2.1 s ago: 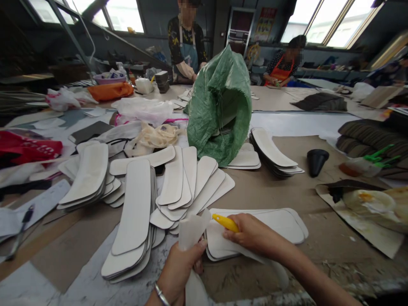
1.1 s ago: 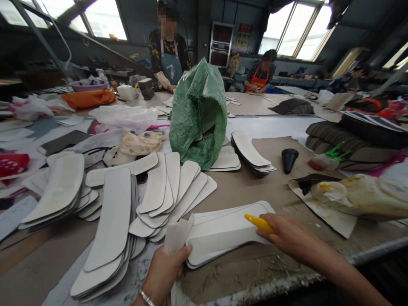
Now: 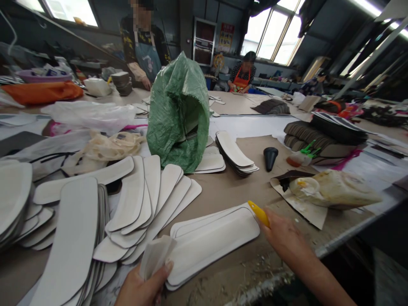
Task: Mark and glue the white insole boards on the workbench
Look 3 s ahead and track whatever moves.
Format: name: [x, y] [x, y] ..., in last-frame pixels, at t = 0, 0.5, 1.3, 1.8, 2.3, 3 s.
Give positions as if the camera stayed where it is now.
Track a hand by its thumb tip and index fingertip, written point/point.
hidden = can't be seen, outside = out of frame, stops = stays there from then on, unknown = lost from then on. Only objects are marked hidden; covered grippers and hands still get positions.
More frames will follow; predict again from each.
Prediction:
yellow-handled glue brush: [261, 216] [265, 221] [276, 224] [276, 230] [269, 244] [209, 243]
bundle of thin white strips: [155, 258] [154, 265] [134, 275] [111, 297] [72, 297] [156, 266]
white insole board: [214, 244] [214, 244] [214, 245] [203, 270] [136, 203] [114, 190]
thin white strip: [214, 242] [214, 242] [218, 239] [208, 263] [134, 203] hidden
left hand: [172, 259]/[163, 282] [168, 265]/[162, 282] [157, 269]/[156, 267] [142, 293]/[146, 295] [114, 272]/[114, 278] [169, 269]/[159, 296]
right hand: [262, 221]/[258, 220] [258, 222]/[255, 220] [253, 219]/[256, 223] [254, 233]/[259, 243] [266, 208]/[250, 217] [198, 238]/[205, 243]

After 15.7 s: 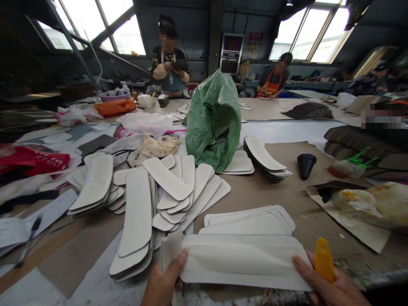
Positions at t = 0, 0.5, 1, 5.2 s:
yellow-handled glue brush: hidden [309, 251] [272, 244] [289, 244]
bundle of thin white strips: [171, 255] [168, 248] [183, 251] hidden
white insole board: [245, 262] [235, 254] [186, 189] [186, 189]
thin white strip: [245, 259] [235, 253] hidden hidden
left hand: [189, 248]/[185, 262] [187, 245]/[180, 267] [202, 247]/[195, 277] unknown

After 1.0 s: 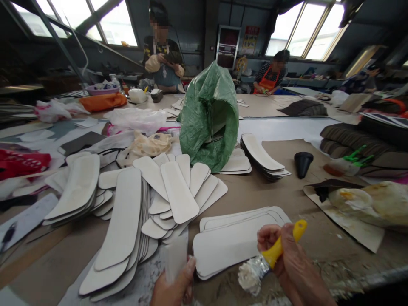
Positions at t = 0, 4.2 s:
yellow-handled glue brush: [273, 253] [290, 252]
right hand: [286, 226]/[264, 234] [299, 244]/[289, 240]

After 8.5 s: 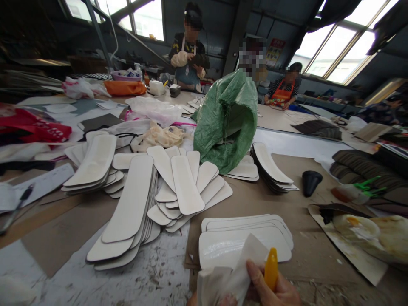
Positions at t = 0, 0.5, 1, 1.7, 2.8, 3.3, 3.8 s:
yellow-handled glue brush: hidden hidden [300, 262] [218, 241] [272, 238] [271, 237] [293, 241]
bundle of thin white strips: hidden hidden [167, 253] [186, 244] hidden hidden hidden
thin white strip: hidden hidden [281, 275] [239, 271] [234, 247] [236, 246] [240, 248]

